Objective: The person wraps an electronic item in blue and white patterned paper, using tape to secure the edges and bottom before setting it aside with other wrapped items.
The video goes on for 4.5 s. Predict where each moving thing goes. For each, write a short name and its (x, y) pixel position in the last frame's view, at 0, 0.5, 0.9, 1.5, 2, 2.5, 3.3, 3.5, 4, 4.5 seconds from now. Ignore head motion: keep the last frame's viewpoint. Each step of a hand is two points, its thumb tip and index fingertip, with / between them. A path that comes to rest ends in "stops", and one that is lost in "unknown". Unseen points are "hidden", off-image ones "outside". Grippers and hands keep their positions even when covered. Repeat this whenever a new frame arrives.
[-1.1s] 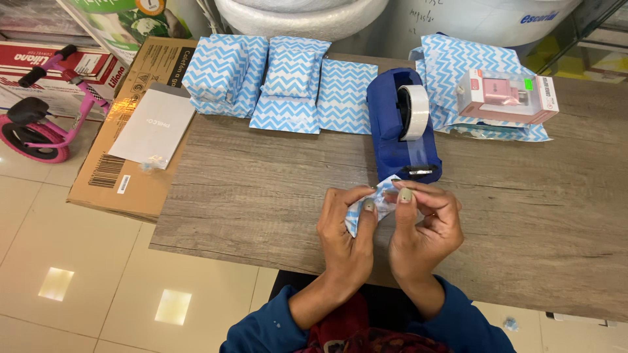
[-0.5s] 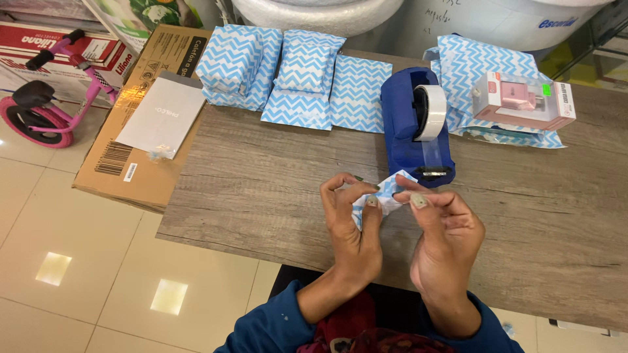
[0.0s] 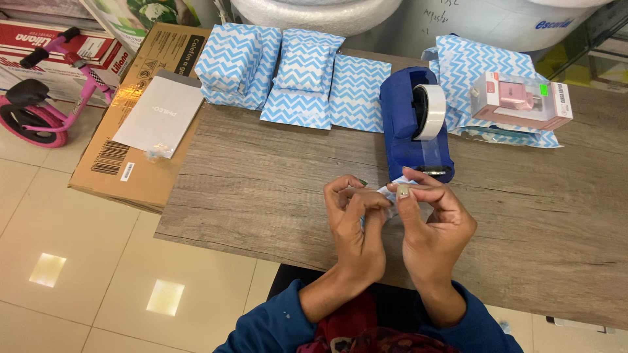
small box wrapped in blue and white chevron paper: (386, 199) (389, 200) (390, 205) (394, 205) (394, 208) (393, 211) (385, 211) (383, 213) (338, 170) (335, 69)
left hand: (373, 202)/(386, 206) (374, 202)/(388, 208) (376, 202)/(390, 202) (376, 203)/(391, 198) (378, 203)/(396, 194) (395, 214)/(395, 195) (394, 224)/(387, 190) (395, 229)/(384, 198) (342, 193)/(312, 159) (252, 94)/(184, 52)
right hand: (403, 188)/(405, 197) (404, 185)/(410, 196) (408, 185)/(398, 182) (402, 188)/(393, 185) (414, 191)/(395, 185) (418, 189)/(398, 181) (427, 189)/(395, 180) (430, 190)/(393, 187) (317, 234)/(338, 172) (324, 77)/(357, 62)

